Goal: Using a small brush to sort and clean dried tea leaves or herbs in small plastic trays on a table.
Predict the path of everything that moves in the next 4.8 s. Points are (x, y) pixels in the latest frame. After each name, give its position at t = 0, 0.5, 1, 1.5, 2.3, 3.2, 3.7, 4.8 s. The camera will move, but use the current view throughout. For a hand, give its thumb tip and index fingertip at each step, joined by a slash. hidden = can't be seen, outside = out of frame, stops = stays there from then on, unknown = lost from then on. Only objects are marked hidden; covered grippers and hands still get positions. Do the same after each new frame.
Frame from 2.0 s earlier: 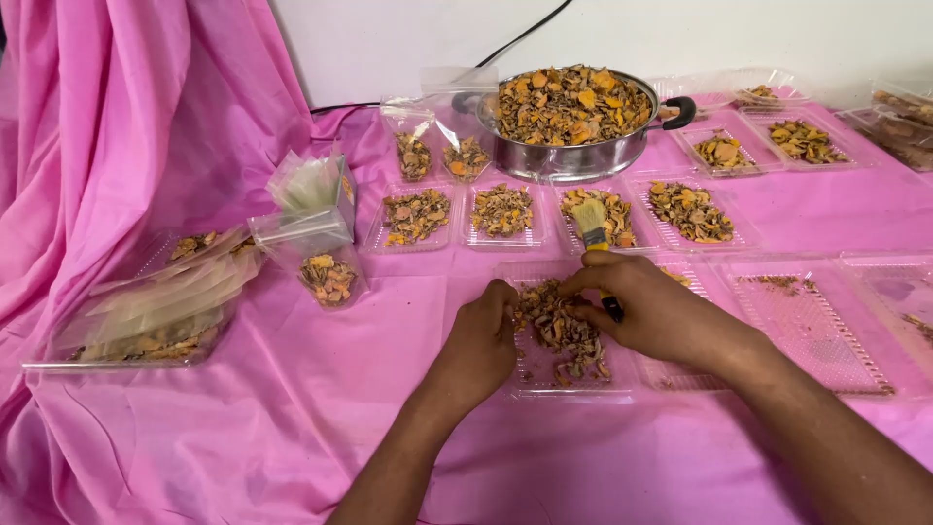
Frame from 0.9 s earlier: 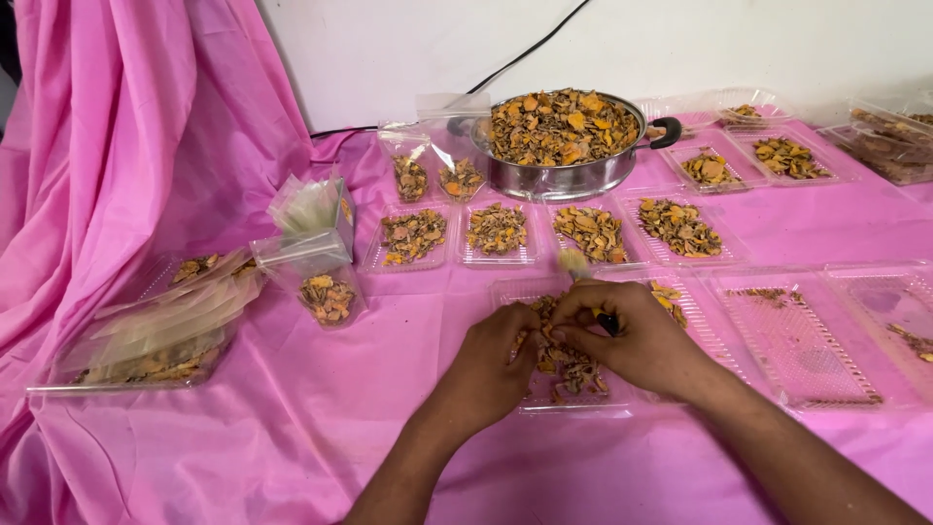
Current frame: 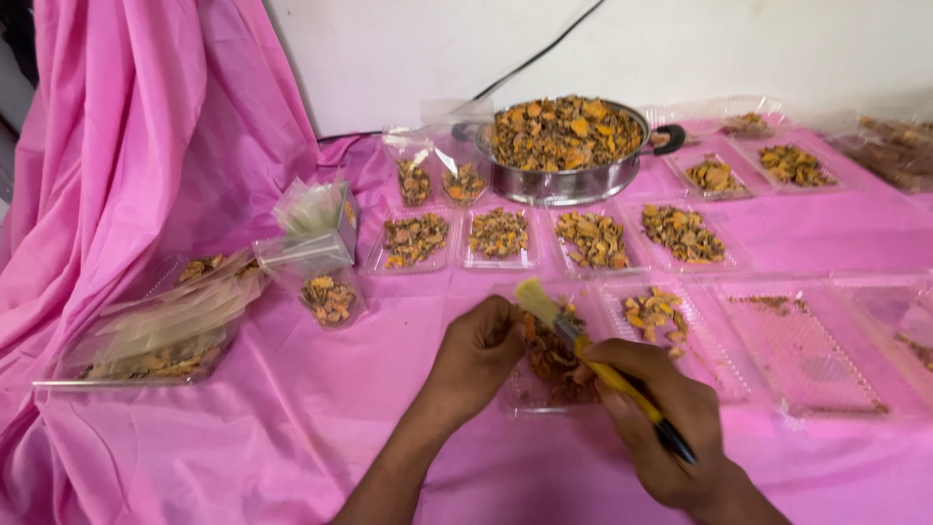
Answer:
small paintbrush with yellow and black handle: (598, 365) (602, 377) (606, 292) (602, 302) (615, 359) (628, 245) (596, 275) (643, 313)
dried herb slice: (518, 314) (520, 317) (564, 307) (565, 310) (530, 309) hidden hidden hidden
left hand: (521, 334)/(508, 343) (515, 326)/(518, 334) (550, 336)/(560, 330) (557, 326)/(561, 336) (529, 310)/(529, 324) (508, 318)/(511, 307) (509, 333)/(516, 328) (527, 349)/(527, 348)
right hand: (616, 396)/(596, 350) (623, 395)/(598, 373) (583, 321)/(570, 295) (591, 343)/(579, 324) (632, 365)/(598, 353) (609, 288)/(606, 280) (581, 330)/(560, 320) (626, 333)/(599, 293)

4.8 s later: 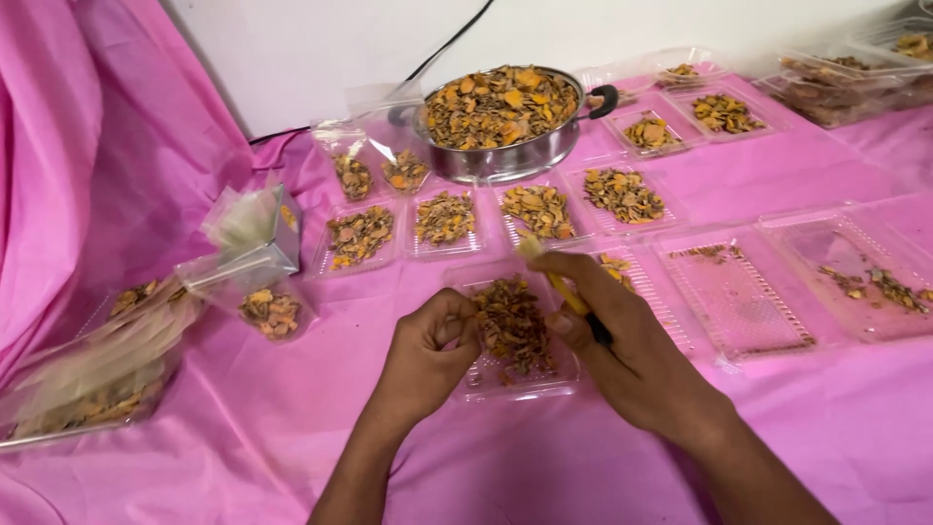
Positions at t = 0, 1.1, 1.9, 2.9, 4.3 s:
small paintbrush with yellow and black handle: (567, 290) (529, 373) (524, 318) (559, 385) (542, 238)
dried herb slice: (480, 311) hidden (494, 343) (474, 322) hidden
left hand: (475, 336)/(474, 335) (458, 314)/(452, 320) (492, 351)/(480, 367) (477, 333)/(488, 333) (466, 331)/(467, 314)
right hand: (551, 313)/(526, 275) (559, 401)/(538, 371) (522, 357)/(508, 343) (578, 405)/(555, 368) (539, 279)/(510, 277)

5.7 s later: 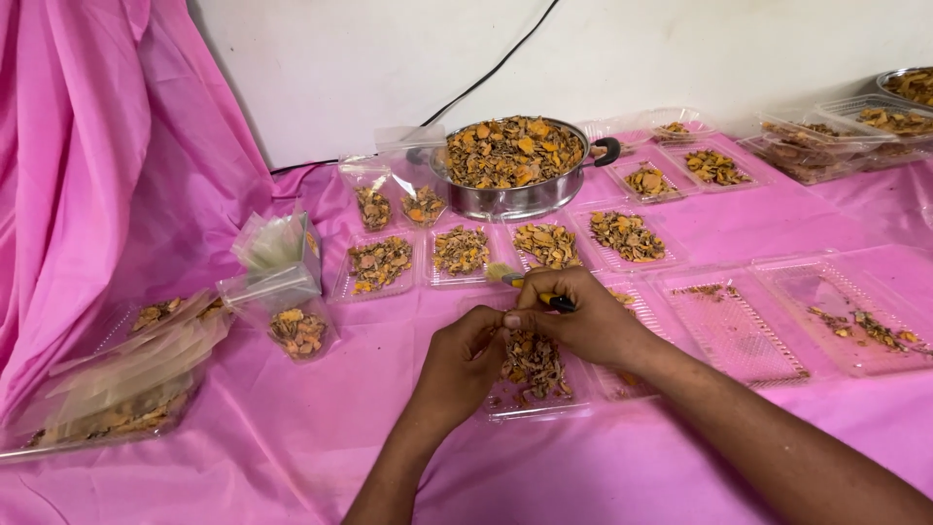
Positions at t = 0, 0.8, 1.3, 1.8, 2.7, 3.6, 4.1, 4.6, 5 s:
small paintbrush with yellow and black handle: (531, 289) (582, 335) (550, 377) (544, 371) (556, 386) (525, 313) (529, 327) (532, 330) (577, 350)
dried herb slice: (506, 321) (496, 329) (485, 327) (483, 327) (487, 326) (498, 331) (497, 337) (502, 341) (493, 335)
left hand: (501, 338)/(515, 332) (493, 336)/(492, 348) (494, 328)/(497, 340) (493, 325)/(501, 335) (484, 329)/(482, 342) (499, 338)/(510, 342) (501, 345)/(501, 350) (506, 352)/(507, 356) (491, 354)/(484, 359)
right hand: (505, 323)/(516, 328) (613, 336)/(572, 321) (554, 376)/(533, 392) (560, 381)/(530, 378) (571, 372)/(538, 391) (508, 342)/(497, 339) (502, 354)/(499, 344) (509, 356)/(502, 350) (574, 358)/(555, 354)

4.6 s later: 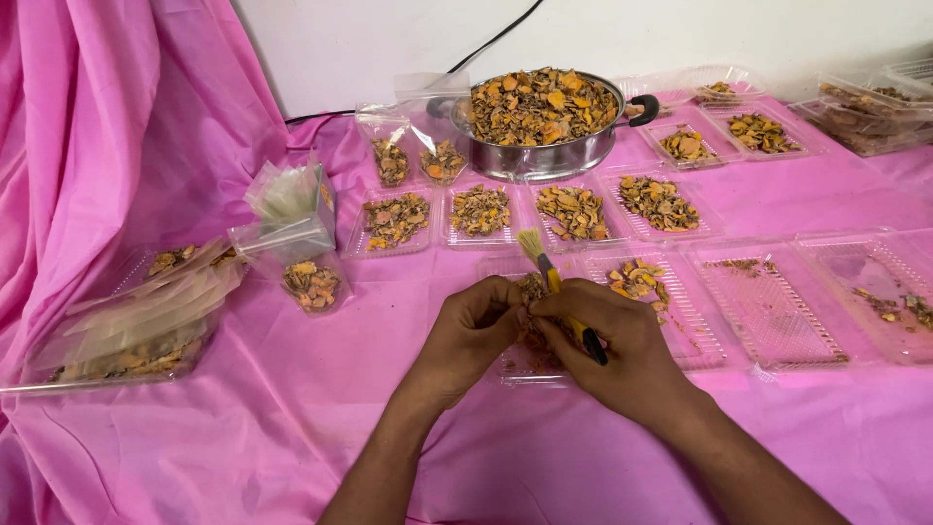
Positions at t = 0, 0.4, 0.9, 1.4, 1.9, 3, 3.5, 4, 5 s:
small paintbrush with yellow and black handle: (561, 295) (612, 317) (606, 358) (588, 281) (671, 234) (579, 270) (598, 292) (588, 340) (614, 300)
dried herb slice: hidden hidden hidden hidden hidden (530, 294) (517, 295) (505, 283) (571, 302)
left hand: (529, 316)/(531, 320) (513, 318)/(506, 322) (509, 328)/(524, 314) (519, 307)/(509, 317) (487, 297)/(487, 284) (515, 306)/(525, 303) (512, 302)/(511, 311) (506, 294)/(514, 299) (562, 307)/(563, 319)
right hand: (534, 321)/(527, 314) (609, 325)/(586, 321) (626, 360)/(584, 350) (577, 307)/(554, 294) (641, 256)/(636, 244) (538, 304)/(533, 295) (601, 312)/(581, 262) (605, 366)/(567, 343) (592, 320)/(587, 309)

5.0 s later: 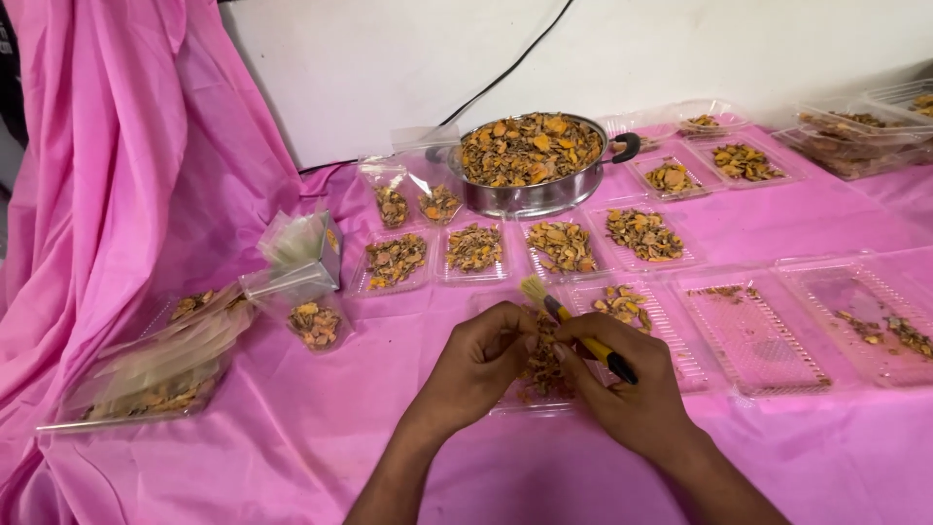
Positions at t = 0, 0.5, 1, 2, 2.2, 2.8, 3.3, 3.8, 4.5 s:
small paintbrush with yellow and black handle: (579, 330) (561, 351) (557, 354) (551, 314) (558, 300) (580, 276) (569, 287) (556, 309) (573, 374)
dried herb slice: (541, 332) (531, 350) (521, 352) (511, 334) (528, 331) hidden hidden hidden hidden
left hand: (534, 337)/(534, 348) (528, 353)/(528, 363) (528, 366)/(507, 365) (506, 348)/(494, 356) (521, 341)/(530, 345) (489, 327)/(504, 321) (500, 345)/(509, 352) (504, 346)/(514, 351) (496, 337)/(491, 346)
right hand: (560, 349)/(554, 338) (541, 362)/(542, 357) (537, 368)/(532, 356) (534, 337)/(521, 332) (540, 326)/(534, 330) (556, 319)/(530, 309) (539, 333)/(527, 329) (523, 342)/(513, 345) (604, 414)/(562, 369)

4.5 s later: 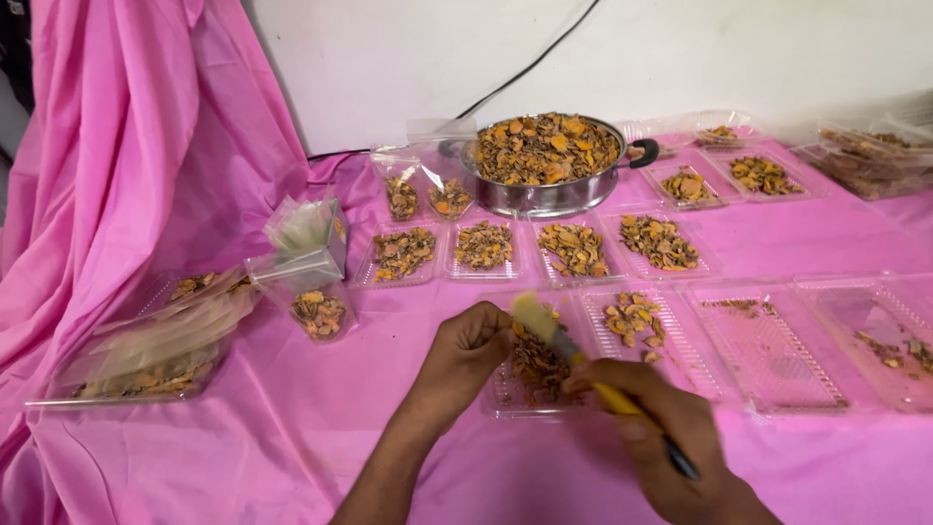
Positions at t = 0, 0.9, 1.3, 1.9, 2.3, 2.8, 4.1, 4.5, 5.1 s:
small paintbrush with yellow and black handle: (598, 379) (605, 360) (547, 326) (551, 340) (564, 335) (590, 387) (603, 290) (585, 294) (568, 312)
left hand: (511, 336)/(506, 346) (508, 342)/(503, 346) (514, 345)/(520, 348) (522, 350)/(519, 360) (514, 354)/(509, 359) (503, 352)/(503, 350) (503, 349)/(505, 347) (510, 348)/(516, 345) (522, 355)/(524, 355)
right hand: (632, 424)/(584, 373) (612, 363)/(581, 375) (528, 344)/(519, 334) (535, 363)/(525, 356) (551, 353)/(532, 344) (608, 410)/(579, 370) (584, 340)/(569, 333) (558, 344)/(555, 344) (539, 338)/(535, 339)

